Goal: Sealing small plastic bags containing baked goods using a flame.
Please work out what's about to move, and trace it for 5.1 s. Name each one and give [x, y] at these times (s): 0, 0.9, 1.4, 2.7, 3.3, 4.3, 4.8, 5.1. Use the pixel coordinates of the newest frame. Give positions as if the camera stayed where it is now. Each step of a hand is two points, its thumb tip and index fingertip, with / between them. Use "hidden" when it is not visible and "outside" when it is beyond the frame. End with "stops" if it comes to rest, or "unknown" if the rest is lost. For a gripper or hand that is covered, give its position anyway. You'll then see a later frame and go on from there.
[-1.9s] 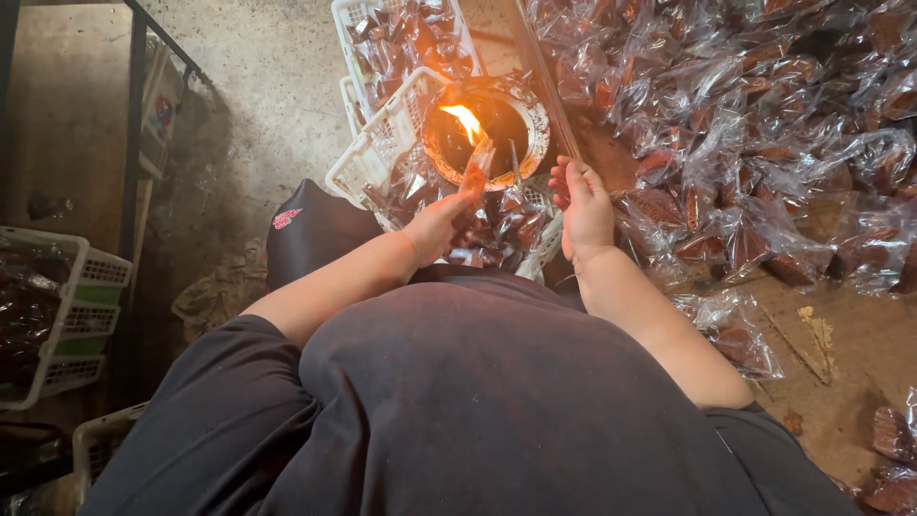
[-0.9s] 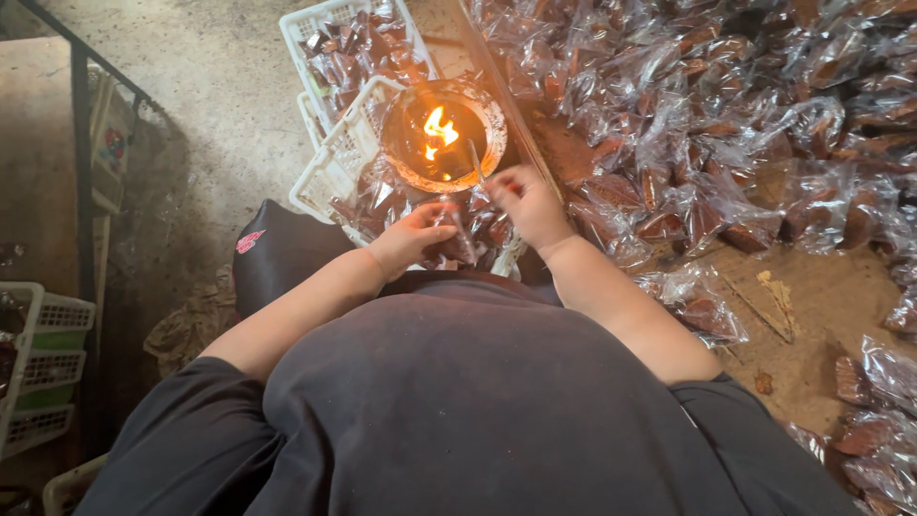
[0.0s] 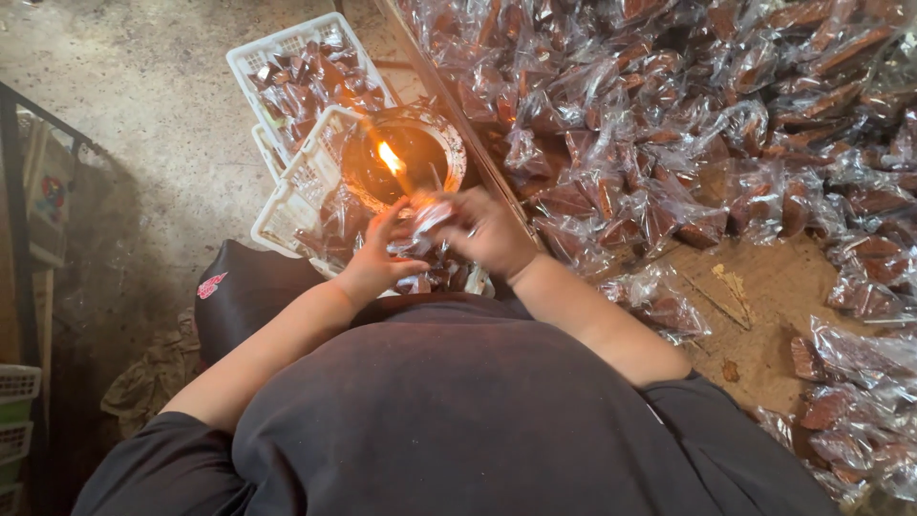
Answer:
clear bag with brown cake slice: [427, 219] [411, 226] [406, 235] [424, 239] [416, 238] [425, 244] [426, 241] [419, 238]
left hand: [430, 268]/[406, 202] [413, 249]/[403, 214] [409, 248]/[399, 220] [404, 245]/[400, 239] [401, 239]/[389, 223] [431, 281]/[425, 251] [434, 271]/[426, 262] [423, 261]/[422, 257]
right hand: [428, 239]/[425, 196] [451, 204]/[448, 214] [436, 237]/[438, 233] [444, 211]/[451, 206] [438, 217]/[447, 235] [445, 219]/[429, 202] [435, 226]/[421, 215] [478, 182]/[468, 169]

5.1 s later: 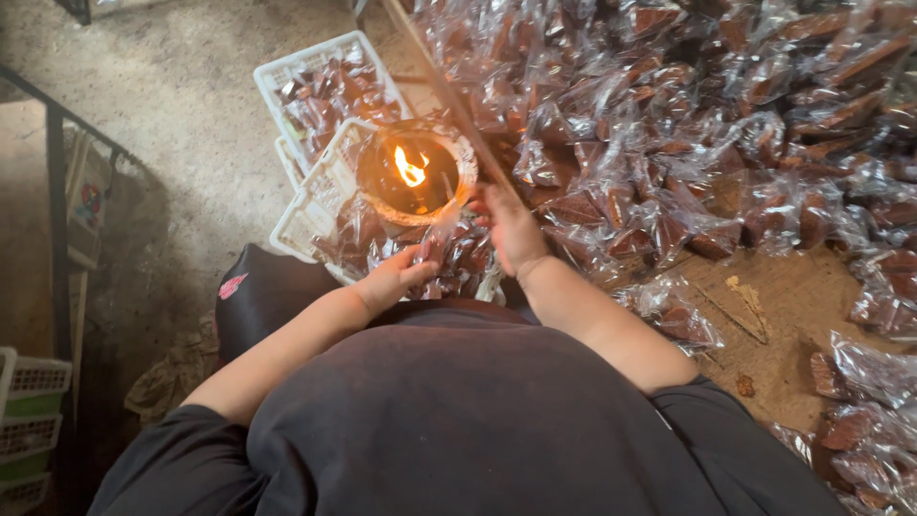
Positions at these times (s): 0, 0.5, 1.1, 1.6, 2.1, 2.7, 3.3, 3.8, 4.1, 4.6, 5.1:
clear bag with brown cake slice: [434, 244] [405, 233] [435, 252] hidden hidden hidden hidden hidden hidden hidden hidden
clear bag with brown cake slice: [536, 165] [536, 165] [536, 165] [530, 163] [532, 171] [481, 182] [414, 231] [422, 233] [443, 215] [425, 228] [445, 251]
left hand: [437, 265]/[436, 263] [403, 222]/[422, 242] [435, 258]/[421, 224] [402, 244]/[383, 236] [410, 250]/[405, 241] [413, 236]/[423, 227] [427, 242]/[417, 214] [435, 241]/[417, 201] [430, 249]/[408, 210] [440, 258]/[426, 248] [429, 252]/[405, 217]
right hand: [491, 189]/[482, 177] [496, 192]/[489, 187] [443, 253]/[448, 259] [525, 193]/[528, 177] [529, 199]/[530, 174] [490, 190]/[488, 187] [435, 254]/[436, 243] [437, 274]/[438, 208] [448, 230]/[442, 217] [443, 253]/[438, 216] [453, 236]/[440, 230]

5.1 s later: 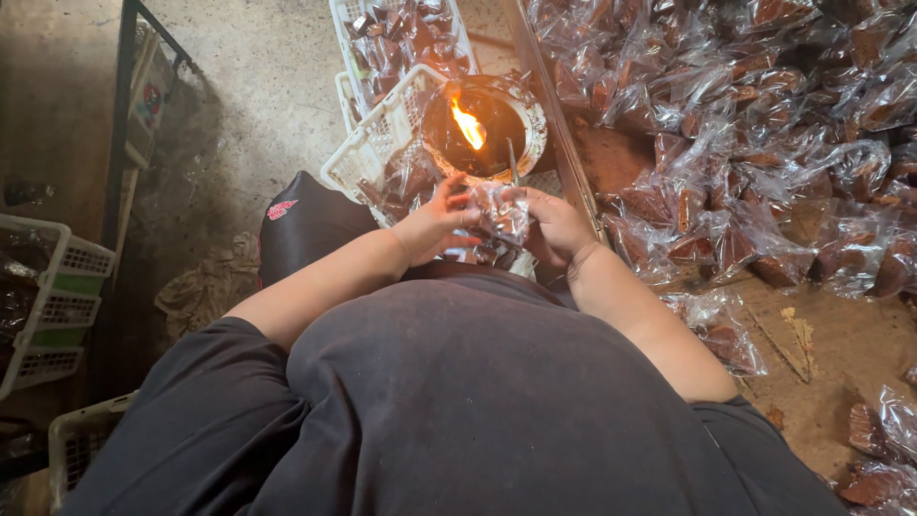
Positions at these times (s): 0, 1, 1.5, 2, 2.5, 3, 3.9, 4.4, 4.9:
clear bag with brown cake slice: [500, 215] [486, 209] [494, 220] [489, 222] [465, 174] [495, 210] hidden hidden hidden
left hand: [483, 214]/[462, 174] [474, 193]/[473, 193] [471, 200]/[466, 204] [492, 255]/[495, 204] [473, 182]/[478, 192] [485, 227]/[481, 199] [411, 214]/[404, 208] [414, 215]/[407, 210] [298, 205]/[292, 199]
right hand: [512, 202]/[501, 192] [502, 206]/[495, 180] [525, 186]/[516, 174] [501, 206]/[507, 214] [539, 178]/[539, 170] [520, 189]/[518, 199] [500, 224]/[497, 221] [623, 139]/[678, 90] outside

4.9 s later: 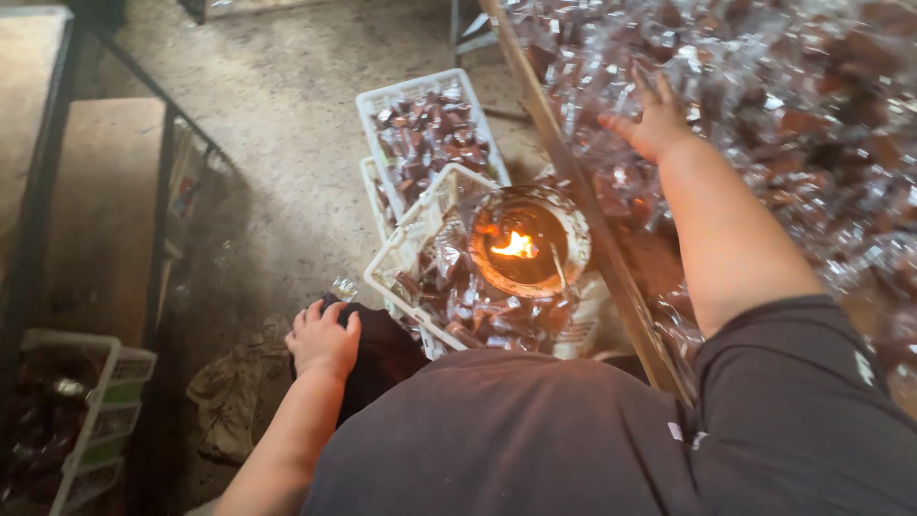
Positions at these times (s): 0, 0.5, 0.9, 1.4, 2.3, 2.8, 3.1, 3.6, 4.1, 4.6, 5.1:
bunch of bagged brown cake slices: [630, 89] [597, 104] [651, 173] [692, 282] [690, 244] hidden hidden hidden hidden hidden hidden
clear bag with brown cake slice: hidden hidden hidden hidden hidden [667, 197] [542, 297] [542, 313] [540, 311] [537, 310] [537, 319]
left hand: [354, 316]/[346, 307] [347, 308]/[340, 306] [350, 306]/[341, 304] [344, 315]/[335, 308] [372, 340]/[348, 321] [383, 341]/[354, 315] [555, 325]/[532, 262] [546, 324]/[544, 309] [533, 315]/[524, 301] [537, 330]/[529, 311] [514, 313]/[503, 317]
right hand: [602, 119]/[635, 66] [563, 118]/[579, 110] [617, 196]/[628, 186] [670, 292]/[680, 273] [635, 255]/[650, 228] [658, 216]/[665, 208] [570, 293]/[582, 271] [547, 306]/[554, 300] [562, 307]/[568, 305] [549, 335]/[555, 330] [582, 287]/[598, 251]

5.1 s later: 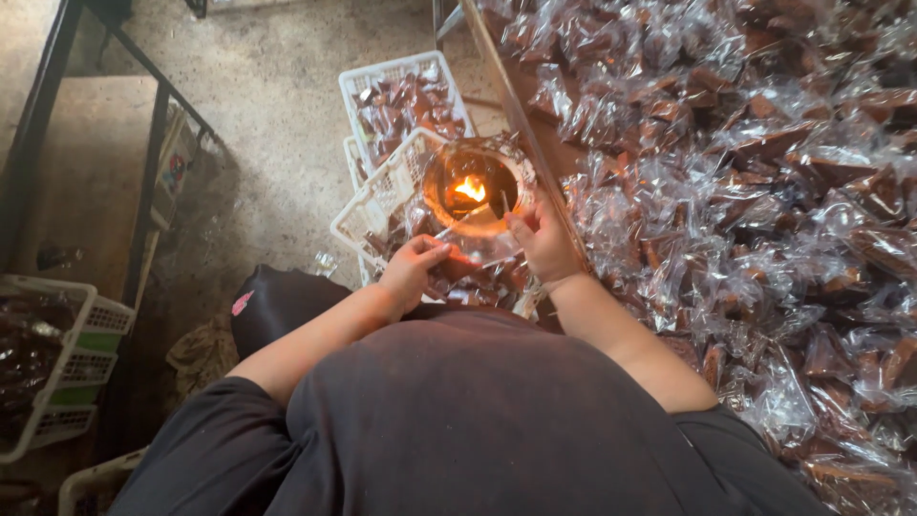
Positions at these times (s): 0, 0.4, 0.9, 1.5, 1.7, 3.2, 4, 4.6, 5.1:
clear bag with brown cake slice: [470, 251] [461, 257] [474, 243] [491, 241] [470, 267] hidden hidden hidden hidden
left hand: [449, 246]/[441, 252] [447, 237]/[440, 246] [479, 264]/[473, 272] [490, 270]/[487, 260] [468, 263]/[462, 251] [463, 259]/[448, 233] [482, 246]/[484, 249] [480, 260]/[476, 243] [448, 257]/[426, 249]
right hand: [511, 218]/[524, 183] [487, 249]/[489, 247] [529, 206]/[524, 219] [489, 228]/[489, 233] [472, 261]/[473, 272] [491, 228]/[487, 218] [535, 204]/[534, 207] [492, 230]/[491, 239] [557, 208]/[587, 173]

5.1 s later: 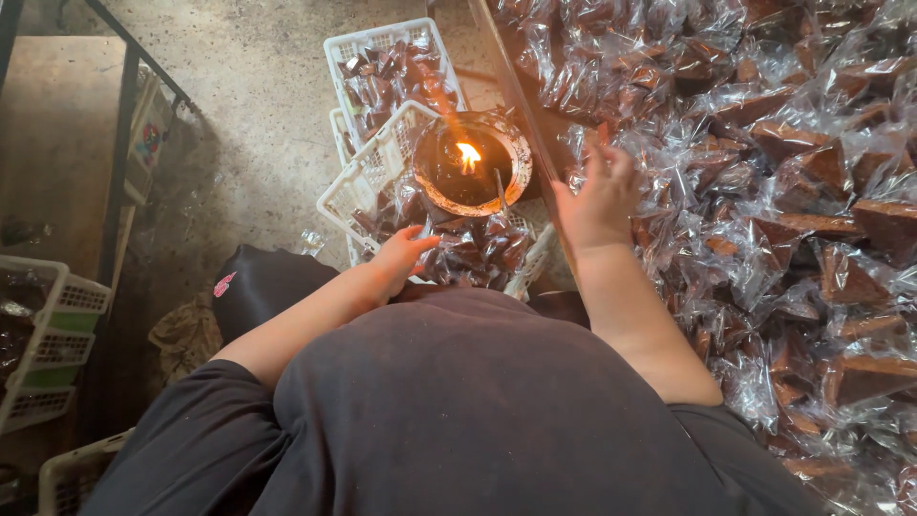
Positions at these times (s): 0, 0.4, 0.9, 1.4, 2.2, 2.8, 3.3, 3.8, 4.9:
clear bag with brown cake slice: hidden [583, 175] [477, 240] [469, 226] [469, 234] [462, 216] [486, 214] [470, 253] hidden
left hand: [440, 237]/[417, 228] [451, 237]/[447, 229] [467, 232]/[471, 221] [463, 233]/[460, 218] [454, 227]/[449, 226] [473, 235]/[466, 240] [485, 249]/[484, 249] [466, 239]/[467, 238] [446, 236]/[442, 197]
right hand: [553, 188]/[585, 150] [581, 156]/[581, 159] [481, 234]/[480, 215] [496, 208]/[510, 172] [485, 230]/[489, 227] [532, 180]/[534, 185] [485, 215]/[484, 222] [485, 224]/[492, 232] [484, 231]/[488, 183]

